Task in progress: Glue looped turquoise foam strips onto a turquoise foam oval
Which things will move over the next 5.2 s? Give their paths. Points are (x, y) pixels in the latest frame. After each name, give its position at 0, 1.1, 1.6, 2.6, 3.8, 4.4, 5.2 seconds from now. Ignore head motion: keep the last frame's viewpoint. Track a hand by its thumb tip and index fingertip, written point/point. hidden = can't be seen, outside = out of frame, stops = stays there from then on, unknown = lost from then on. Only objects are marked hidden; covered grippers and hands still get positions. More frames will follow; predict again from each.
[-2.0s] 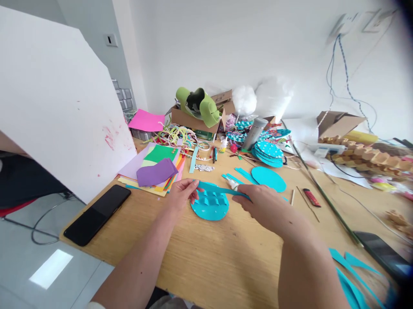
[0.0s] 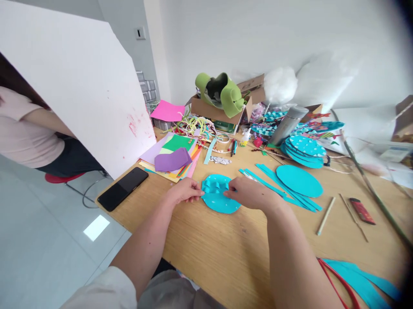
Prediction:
turquoise foam strip: (216, 197) (215, 198) (215, 198) (242, 170) (320, 222) (317, 222) (310, 220)
turquoise foam strip: (284, 185) (284, 185) (284, 185) (284, 185) (284, 185) (269, 174) (213, 184)
left hand: (209, 195)/(200, 196) (208, 193)/(199, 195) (192, 198)/(197, 188) (197, 192)/(199, 188) (204, 168)/(203, 170) (203, 168)/(202, 170) (213, 178)/(209, 183)
right hand: (226, 192)/(233, 200) (226, 194)/(235, 202) (226, 194)/(234, 202) (252, 172)/(242, 169) (310, 191)/(312, 195) (278, 182)/(276, 183) (219, 186)/(222, 190)

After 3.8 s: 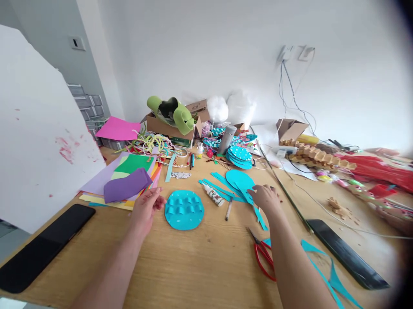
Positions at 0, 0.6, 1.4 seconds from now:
turquoise foam strip: (257, 211) (254, 212) (247, 215)
turquoise foam strip: (227, 184) (218, 182) (169, 209)
left hand: (163, 189)/(163, 190) (162, 189)/(162, 191) (173, 198)/(171, 203)
right hand: (247, 189)/(249, 191) (227, 187)/(226, 187) (180, 204)/(184, 207)

